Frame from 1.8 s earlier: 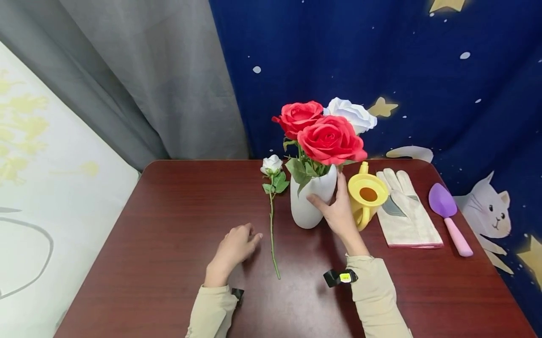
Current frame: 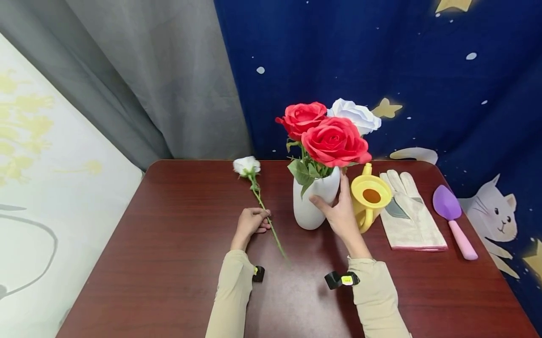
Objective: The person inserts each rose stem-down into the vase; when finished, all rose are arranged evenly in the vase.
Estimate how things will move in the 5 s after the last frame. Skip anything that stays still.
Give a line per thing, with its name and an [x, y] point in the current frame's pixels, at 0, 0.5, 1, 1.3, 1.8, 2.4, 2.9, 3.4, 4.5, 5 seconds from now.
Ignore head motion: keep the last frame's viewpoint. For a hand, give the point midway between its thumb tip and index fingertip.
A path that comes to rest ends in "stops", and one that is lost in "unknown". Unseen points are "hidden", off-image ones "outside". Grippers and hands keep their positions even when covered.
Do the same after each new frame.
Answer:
white rose with green stem: [255, 187] [244, 185] [236, 186] [236, 188] [218, 188] [206, 192] [183, 195] [170, 191] [177, 134] [201, 121]
left hand: [265, 214] [261, 210] [253, 210] [252, 210] [245, 206] [230, 203] [216, 205] [208, 195] [244, 147] [264, 146]

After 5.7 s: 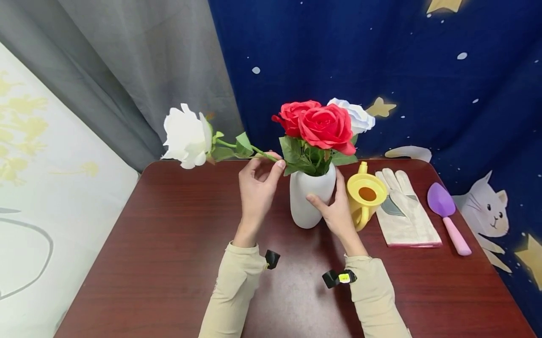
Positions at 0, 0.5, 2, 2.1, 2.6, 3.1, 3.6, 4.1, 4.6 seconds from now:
white rose with green stem: [220, 143] [221, 147] [235, 146] [235, 147] [232, 144] [233, 147] [261, 150] [268, 137] [278, 140]
left hand: [276, 159] [243, 156] [257, 145] [254, 145] [238, 135] [237, 137] [270, 144] [259, 139] [274, 144]

